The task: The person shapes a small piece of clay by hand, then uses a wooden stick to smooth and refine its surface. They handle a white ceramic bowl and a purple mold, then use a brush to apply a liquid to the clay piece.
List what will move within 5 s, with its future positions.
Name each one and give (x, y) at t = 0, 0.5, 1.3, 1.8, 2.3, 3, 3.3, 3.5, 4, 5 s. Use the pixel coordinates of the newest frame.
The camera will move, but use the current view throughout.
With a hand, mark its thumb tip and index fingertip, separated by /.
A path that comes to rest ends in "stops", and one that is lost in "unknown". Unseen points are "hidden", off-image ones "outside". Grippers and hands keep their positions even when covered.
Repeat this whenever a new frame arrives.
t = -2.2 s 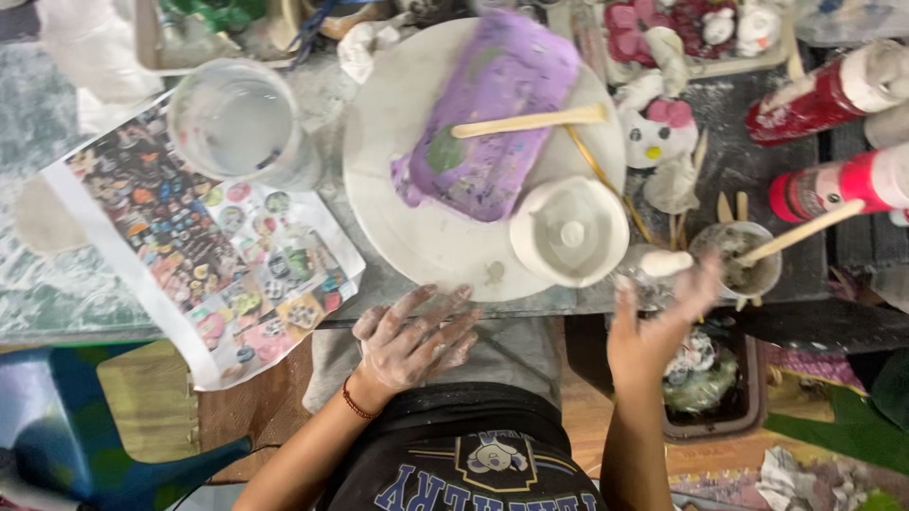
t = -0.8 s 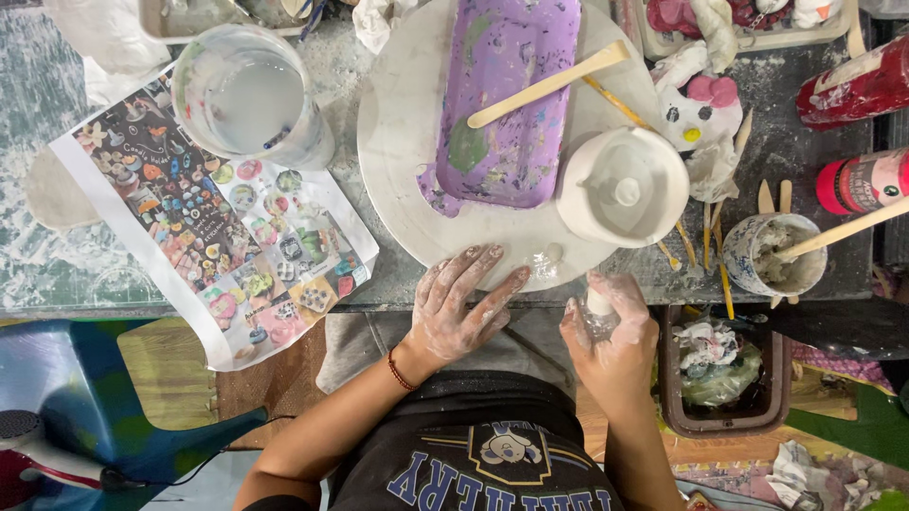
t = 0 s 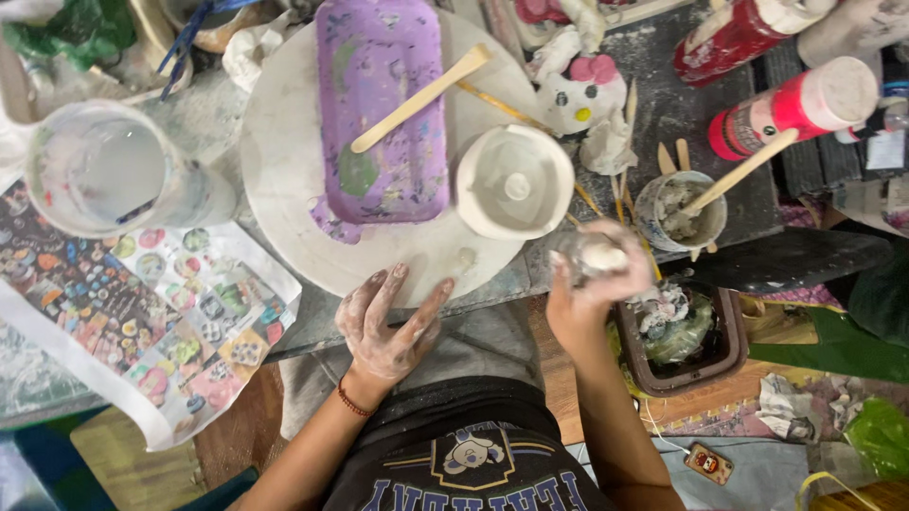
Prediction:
blue-handled paintbrush: (179, 57) (179, 57) (179, 57) (184, 64) (181, 104) (229, 96) (552, 215) (587, 295) (548, 340) (551, 344)
round white pottery turntable: (392, 156) (388, 147) (329, 200) (331, 202) (331, 202) (331, 202) (331, 202) (331, 202) (331, 202) (360, 187)
left hand: (432, 297)/(448, 285) (430, 300)/(443, 282) (325, 328)/(336, 291) (314, 323)/(310, 287) (333, 329)/(302, 282) (352, 334)/(318, 285) (380, 333)/(356, 303) (379, 323)/(372, 300) (383, 326)/(376, 310) (384, 323)/(379, 308)
right hand: (565, 243)/(627, 235) (702, 227)/(784, 236) (313, 138)/(306, 94) (88, 94)/(73, 85) (3, 111)/outside (40, 158)/(44, 154) (469, 319)/(458, 295) (576, 387)/(562, 361) (595, 443)/(568, 397) (599, 415)/(569, 407)

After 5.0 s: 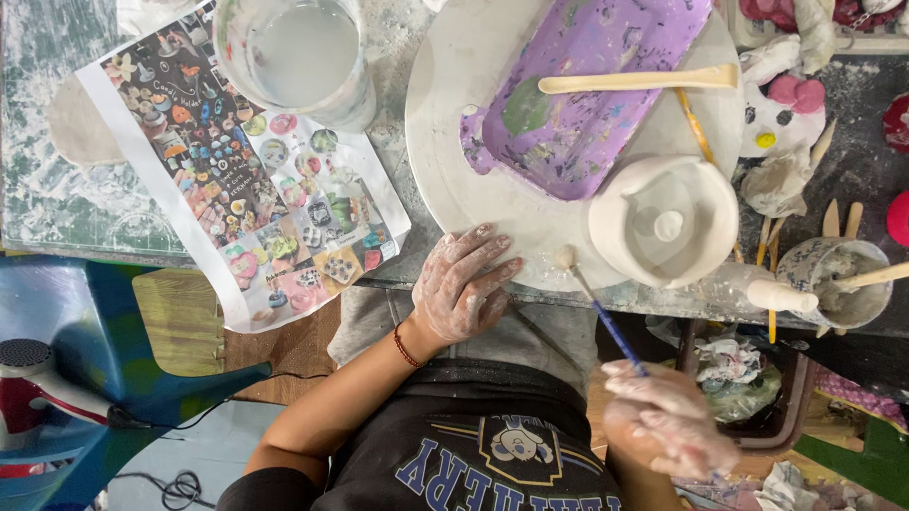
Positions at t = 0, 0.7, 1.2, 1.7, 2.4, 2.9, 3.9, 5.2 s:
blue-handled paintbrush: (629, 352) (623, 350) (617, 360) (617, 367) (621, 370) (622, 368) (629, 367) (664, 346)
right hand: (672, 441)/(646, 422) (647, 420)/(623, 375) (613, 424)/(627, 422) (613, 417)/(607, 393) (649, 417)/(653, 438) (634, 425)/(635, 410) (653, 457)/(665, 429) (779, 430)/(770, 390)

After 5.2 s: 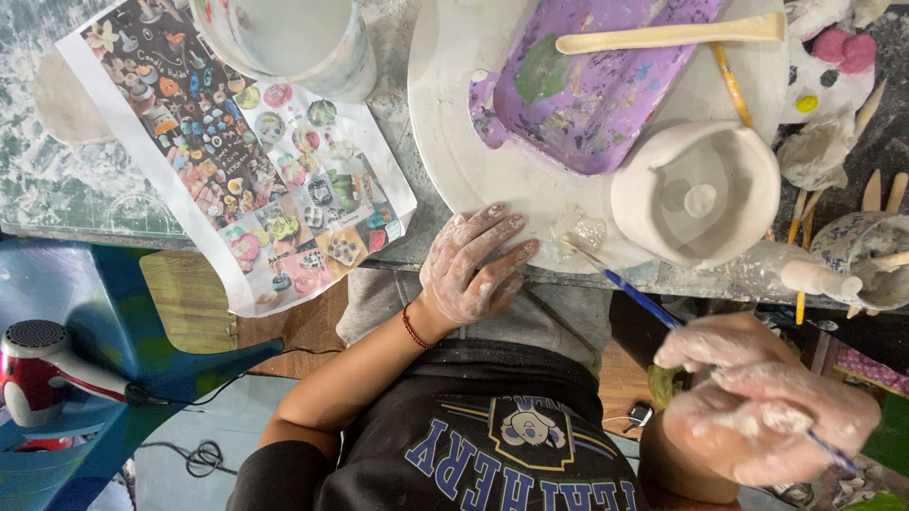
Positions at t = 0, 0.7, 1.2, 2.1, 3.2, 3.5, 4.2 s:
blue-handled paintbrush: (685, 332) (630, 337) (660, 319) (601, 323) (656, 345) (666, 343) (654, 336)
right hand: (809, 422)/(800, 380) (665, 423)/(662, 381) (759, 383)/(732, 347) (583, 373)/(605, 356) (662, 427)/(680, 375) (675, 415)/(732, 409) (657, 412)/(666, 408)

